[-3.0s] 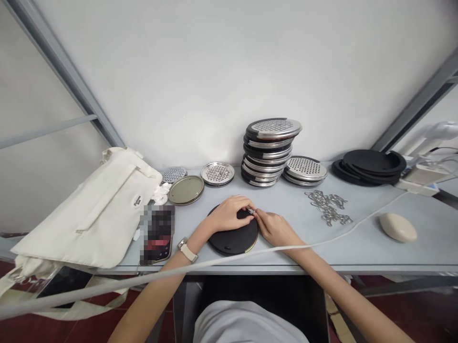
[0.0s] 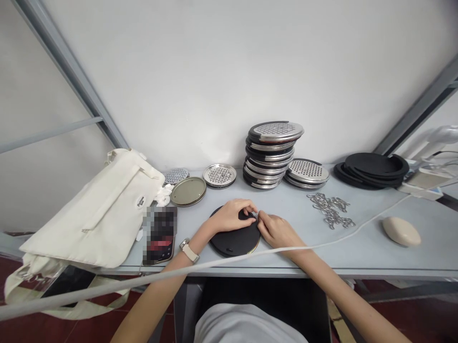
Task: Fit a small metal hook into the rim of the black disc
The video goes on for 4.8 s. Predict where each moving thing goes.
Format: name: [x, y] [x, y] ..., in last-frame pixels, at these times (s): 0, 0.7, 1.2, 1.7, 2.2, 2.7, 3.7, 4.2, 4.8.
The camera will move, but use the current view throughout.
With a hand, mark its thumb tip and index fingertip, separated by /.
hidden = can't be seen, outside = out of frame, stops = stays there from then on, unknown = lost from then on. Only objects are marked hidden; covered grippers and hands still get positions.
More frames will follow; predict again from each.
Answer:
left hand: [254, 221]/[257, 214] [253, 221]/[255, 216] [254, 222]/[257, 216] [252, 214]/[257, 216] [248, 213]/[252, 215] [251, 213]/[257, 216] [255, 220]/[257, 215] stops

